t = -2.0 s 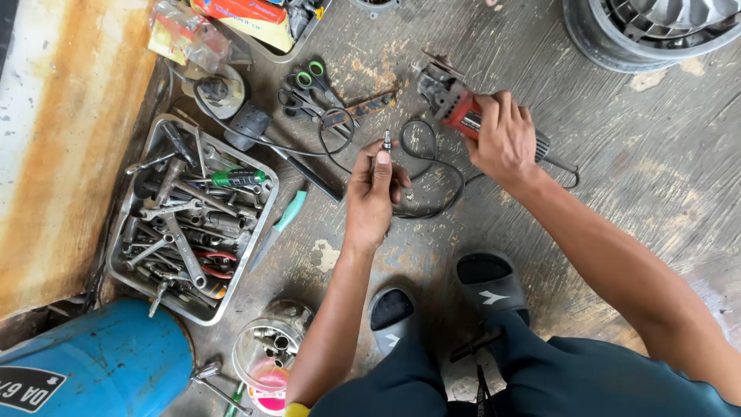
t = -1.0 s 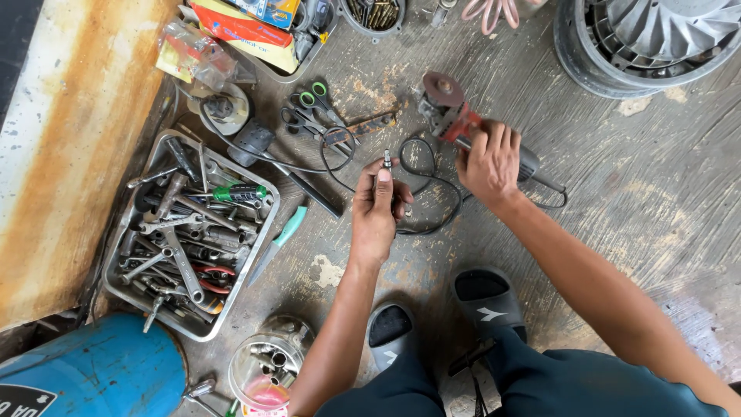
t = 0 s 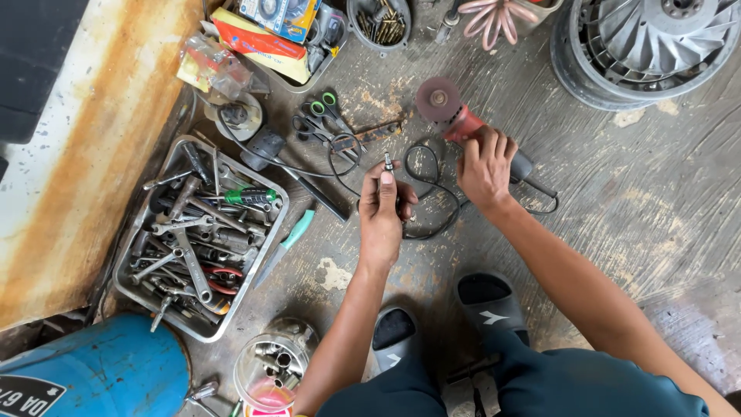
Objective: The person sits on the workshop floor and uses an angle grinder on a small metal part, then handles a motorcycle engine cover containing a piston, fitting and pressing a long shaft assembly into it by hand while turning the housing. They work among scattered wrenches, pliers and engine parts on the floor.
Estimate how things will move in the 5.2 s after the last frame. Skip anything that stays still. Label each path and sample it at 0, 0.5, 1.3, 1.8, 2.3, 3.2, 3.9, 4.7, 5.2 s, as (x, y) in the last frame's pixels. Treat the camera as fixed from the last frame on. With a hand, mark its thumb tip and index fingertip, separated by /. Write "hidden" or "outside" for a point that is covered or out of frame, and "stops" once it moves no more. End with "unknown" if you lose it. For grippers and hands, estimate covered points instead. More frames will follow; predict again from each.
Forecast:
long steel shaft assembly: (389, 170) (393, 167) (392, 185) (389, 185) (388, 191) (398, 186) (399, 191) stops
left hand: (386, 175)/(400, 167) (386, 167)/(405, 159) (367, 166)/(390, 157) (363, 165)/(389, 163) (357, 172)/(386, 170) (387, 186)/(418, 179) (391, 199)/(418, 190) (377, 191)/(407, 168) (379, 195)/(414, 198)
right hand: (464, 159)/(471, 143) (432, 195)/(444, 170) (413, 234)/(429, 193) (413, 234)/(427, 195) (417, 244)/(425, 205) (429, 246)/(437, 208) (436, 253)/(443, 205) stops

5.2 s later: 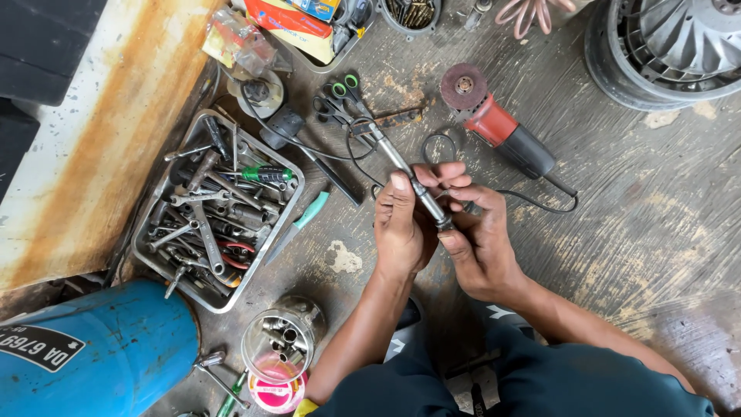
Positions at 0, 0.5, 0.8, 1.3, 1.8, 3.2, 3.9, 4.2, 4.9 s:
long steel shaft assembly: (411, 177) (411, 177) (412, 176) (425, 171) (422, 172) (417, 175) (410, 182) (411, 183) (414, 187)
left hand: (396, 178)/(431, 183) (402, 184)/(440, 176) (402, 182)/(440, 176) (420, 180)/(423, 184) (416, 179)/(420, 184) (414, 187)/(412, 197) (402, 191)/(420, 193) (405, 195)/(427, 194) (412, 208)/(420, 204)
right hand: (447, 236)/(460, 195) (445, 235)/(463, 189) (439, 238)/(461, 185) (434, 234)/(440, 169) (435, 233)/(436, 172) (428, 235)/(431, 180) (426, 248)/(427, 188) (431, 248)/(431, 194) (436, 252)/(439, 203)

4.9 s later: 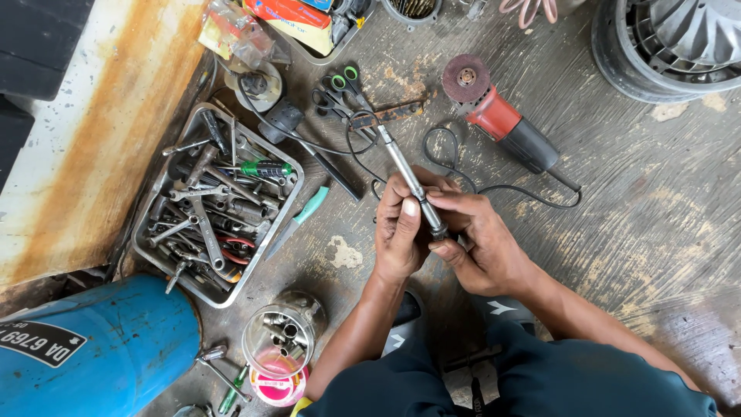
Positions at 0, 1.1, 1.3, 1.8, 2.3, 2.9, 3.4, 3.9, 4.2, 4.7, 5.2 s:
left hand: (411, 204)/(420, 200) (417, 200)/(422, 193) (417, 208)/(425, 201) (397, 209)/(429, 185) (421, 210)/(428, 204) (412, 209)/(433, 194) (387, 193)/(423, 180) (386, 198)/(417, 185) (414, 201)/(423, 194) (413, 208)/(429, 196) (412, 201)/(427, 194)
right hand: (436, 248)/(439, 200) (443, 246)/(439, 197) (447, 245)/(441, 208) (445, 245)/(457, 176) (450, 244)/(444, 207) (443, 248)/(457, 180) (452, 248)/(448, 188) (449, 249)/(448, 191) (444, 244)/(446, 187) (439, 241)/(450, 191) (438, 246)/(449, 179)

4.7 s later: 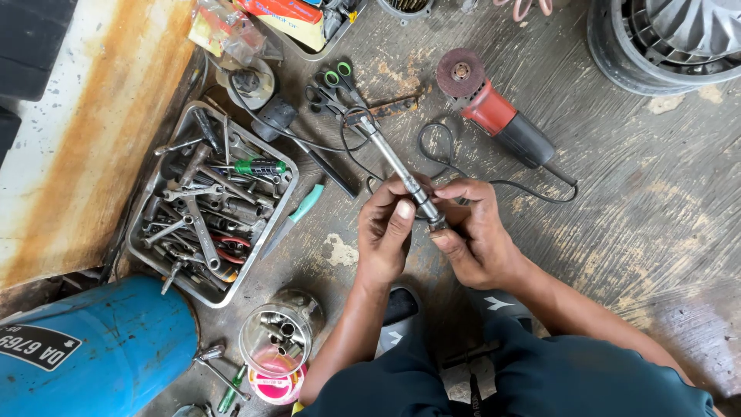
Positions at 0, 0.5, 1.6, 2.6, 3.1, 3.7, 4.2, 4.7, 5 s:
long steel shaft assembly: (404, 175) (400, 181) (418, 192) (398, 178) (380, 171) (384, 182) (392, 193) (391, 200) (388, 206)
left hand: (407, 205)/(423, 192) (406, 198)/(421, 191) (424, 228)/(414, 205) (408, 199)/(402, 188) (400, 193)/(389, 180) (398, 197)/(397, 178) (421, 205)/(419, 187) (427, 209)/(427, 190) (419, 213)/(410, 199)
right hand: (434, 238)/(444, 187) (433, 243)/(443, 176) (439, 189)/(446, 179) (448, 189)/(439, 184) (465, 227)/(467, 175) (419, 210)/(415, 172) (430, 212)/(440, 176) (443, 221)/(450, 171) (424, 224)/(433, 188)

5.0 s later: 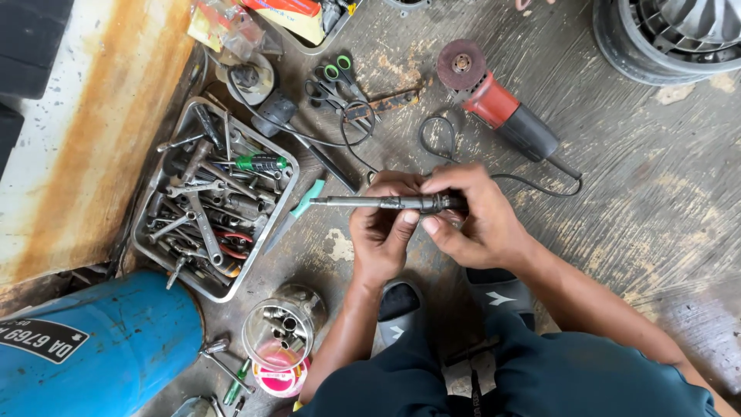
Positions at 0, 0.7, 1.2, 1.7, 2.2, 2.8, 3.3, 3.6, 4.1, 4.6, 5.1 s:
long steel shaft assembly: (389, 202) (389, 201) (392, 195) (392, 191) (389, 200) (389, 191) (382, 158) (335, 87) hidden hidden hidden
left hand: (420, 208)/(411, 195) (430, 204)/(424, 194) (425, 204)/(420, 185) (431, 201)/(428, 183) (430, 206)/(422, 187) (426, 202)/(418, 181) (390, 210)/(386, 174) (359, 142)/(319, 71) unknown
right hand: (425, 220)/(434, 183) (427, 214)/(429, 191) (435, 209)/(431, 184) (442, 207)/(448, 170) (443, 212)/(442, 176) (446, 186)/(436, 168) (442, 167)/(451, 128) (412, 87)/(407, 38) unknown

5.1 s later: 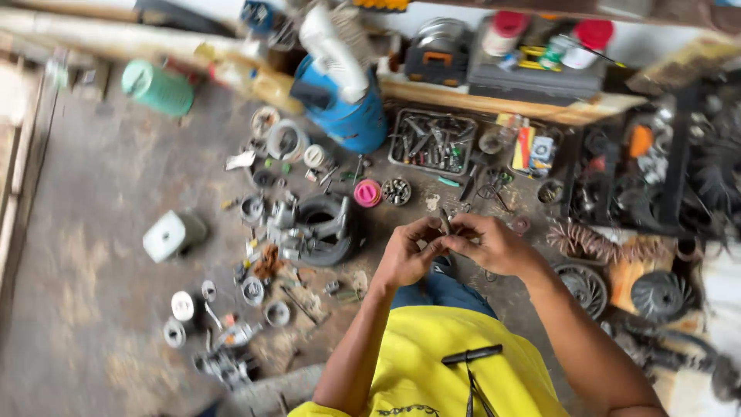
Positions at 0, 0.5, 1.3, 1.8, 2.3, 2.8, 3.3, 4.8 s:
long steel shaft assembly: (446, 225) (340, 281) (199, 328) (89, 237) (11, 136) (72, 125) (104, 182) (252, 232)
left hand: (447, 240)/(445, 233) (343, 289)/(342, 287) (204, 342)/(200, 336) (73, 259)/(79, 253) outside/(6, 134) (58, 121)/(74, 125) (99, 179)/(107, 180) (247, 202)/(251, 195)
right hand: (447, 244)/(446, 236) (348, 287)/(354, 288) (200, 331)/(218, 335) (98, 234)/(109, 245) (14, 140)/(27, 148) (68, 134)/(77, 136) (92, 185)/(102, 187) (248, 230)/(253, 233)

